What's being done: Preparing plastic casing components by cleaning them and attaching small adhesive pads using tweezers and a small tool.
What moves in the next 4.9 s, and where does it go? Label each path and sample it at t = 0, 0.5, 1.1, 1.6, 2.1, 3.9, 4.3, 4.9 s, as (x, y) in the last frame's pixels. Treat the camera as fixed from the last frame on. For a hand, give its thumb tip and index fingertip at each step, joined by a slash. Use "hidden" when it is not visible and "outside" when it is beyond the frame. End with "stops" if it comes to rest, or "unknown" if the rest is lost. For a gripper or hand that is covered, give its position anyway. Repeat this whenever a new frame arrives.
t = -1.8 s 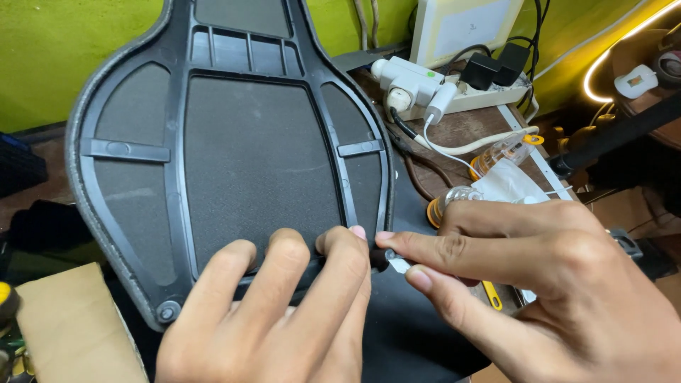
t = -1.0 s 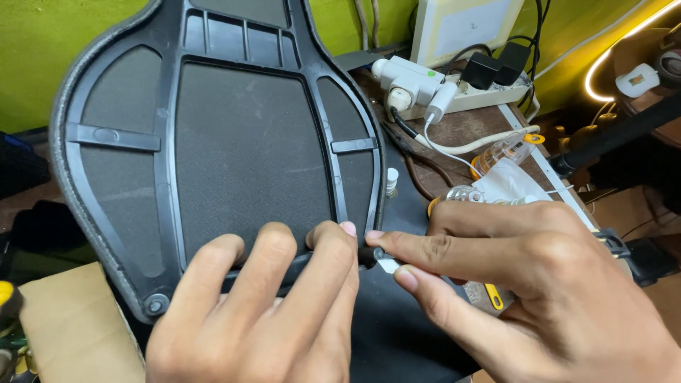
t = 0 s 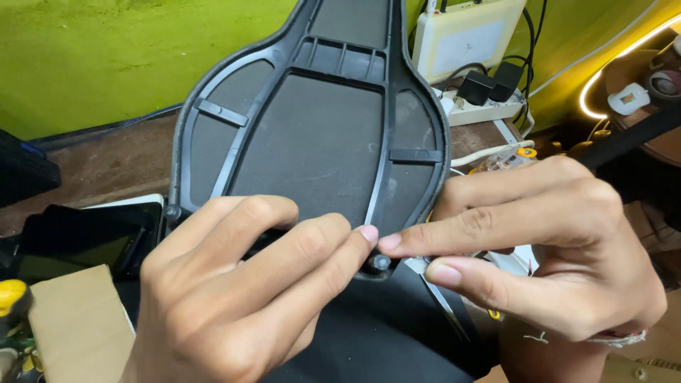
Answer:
black saddle-shaped plastic casing: (325, 138) (371, 151) (365, 153) (361, 156) (359, 163) (315, 145) (303, 144) (312, 141)
utility knife with silver blade: (416, 264) (416, 275) (403, 297) (409, 297) (416, 299) hidden hidden (418, 259)
left hand: (339, 234)/(349, 241) (350, 239)/(360, 259) (357, 258)/(344, 282) (360, 273)/(355, 288) (365, 272)/(358, 289) (390, 236)/(378, 260) (385, 229)/(363, 263) (391, 233)/(364, 260)
right hand: (430, 267)/(389, 239) (435, 272)/(386, 241) (415, 294)/(371, 263) (420, 292)/(377, 269) (433, 291)/(383, 273) unknown

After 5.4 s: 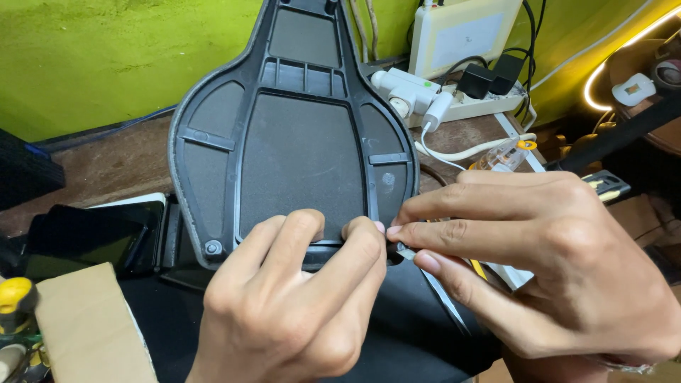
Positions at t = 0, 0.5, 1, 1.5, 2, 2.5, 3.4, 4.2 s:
black saddle-shaped plastic casing: (301, 141) (321, 137) (360, 140) (344, 145) (336, 155) (346, 149) (305, 149) (278, 161)
utility knife with silver blade: (408, 253) (412, 255) (421, 260) (430, 247) (460, 285) (432, 248) (408, 270) (414, 266)
left hand: (378, 228)/(352, 256) (371, 228)/(357, 250) (357, 233)/(364, 255) (351, 223)/(371, 231) (366, 222)/(367, 237) (371, 223)/(370, 238) (384, 242)/(370, 262) (374, 229)/(360, 273)
right hand: (417, 255)/(390, 243) (426, 256)/(392, 240) (433, 258)/(395, 239) (432, 250)/(421, 232) (435, 221)/(422, 210) (457, 248)/(410, 238) (428, 270)/(386, 251) (436, 271)/(394, 239)

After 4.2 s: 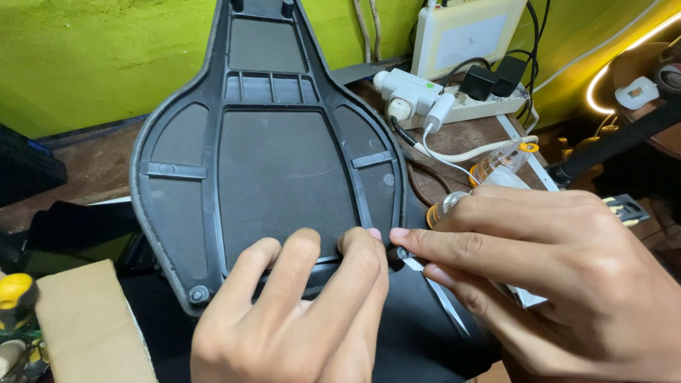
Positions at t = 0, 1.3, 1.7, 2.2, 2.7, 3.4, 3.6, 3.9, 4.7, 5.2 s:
black saddle-shaped plastic casing: (279, 157) (247, 156) (255, 155) (261, 154) (253, 154) (258, 151) (261, 150) (272, 148) (315, 138) (360, 136)
utility knife with silver blade: (414, 264) (389, 249) (395, 251) (393, 251) (400, 247) (399, 246) (397, 245) (404, 254) (410, 258) (425, 264)
left hand: (374, 227)/(359, 270) (357, 215)/(339, 246) (357, 219)/(343, 250) (365, 219)/(346, 245) (356, 214)/(347, 243) (356, 215)/(346, 259) (353, 216)/(346, 262) (364, 217)/(350, 258) (356, 232)/(359, 243) (342, 244)/(377, 247)
right hand: (436, 269)/(393, 237) (412, 255)/(382, 226) (415, 260)/(381, 237) (413, 256)/(388, 234) (415, 258)/(377, 224) (414, 256)/(382, 227) (411, 252)/(383, 230) (419, 263)/(383, 238) (427, 263)/(386, 245) (437, 261)/(394, 236)

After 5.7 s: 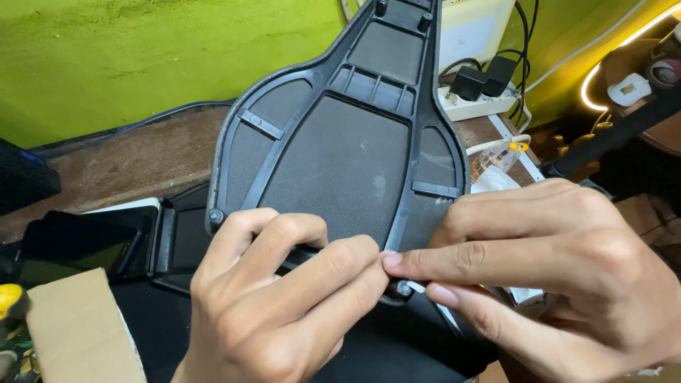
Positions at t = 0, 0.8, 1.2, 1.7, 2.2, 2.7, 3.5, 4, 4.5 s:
black saddle-shaped plastic casing: (346, 149) (334, 148) (271, 162) (275, 167) (277, 163) (277, 163) (284, 158) (292, 160) (301, 158)
utility knife with silver blade: (417, 287) (425, 292) (412, 262) (406, 272) (407, 273) (406, 273) (406, 271) (404, 270) (415, 271)
left hand: (360, 262)/(366, 276) (373, 255)/(366, 284) (368, 226)/(358, 258) (369, 240)/(360, 269) (368, 240)/(357, 266) (368, 243)/(357, 263) (369, 232)/(360, 268) (376, 239)/(362, 270) (381, 240)/(368, 265)
right hand: (434, 287)/(383, 265) (443, 289)/(388, 264) (430, 262)/(386, 239) (419, 277)/(378, 250) (423, 278)/(383, 254) (423, 278)/(382, 259) (424, 276)/(379, 258) (421, 275)/(382, 263) (438, 278)/(386, 260)

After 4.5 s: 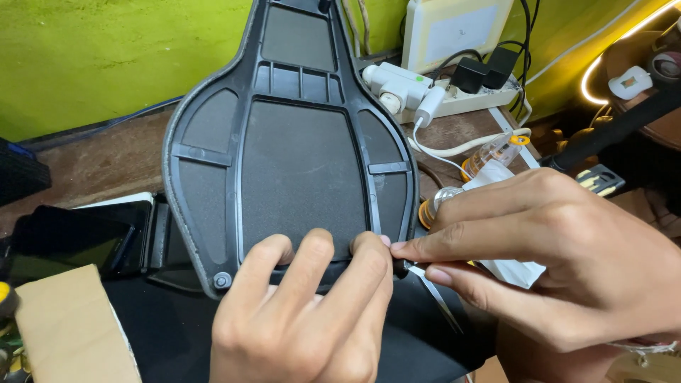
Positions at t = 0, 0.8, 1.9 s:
black saddle-shaped plastic casing: (298, 151) (297, 152) (315, 136)
utility knife with silver blade: (417, 270) (411, 267) (432, 272)
left hand: (382, 238)/(368, 263) (382, 236)/(365, 264) (389, 232)/(379, 255)
right hand: (441, 277)/(387, 258) (429, 274)/(389, 261) (454, 274)/(402, 256)

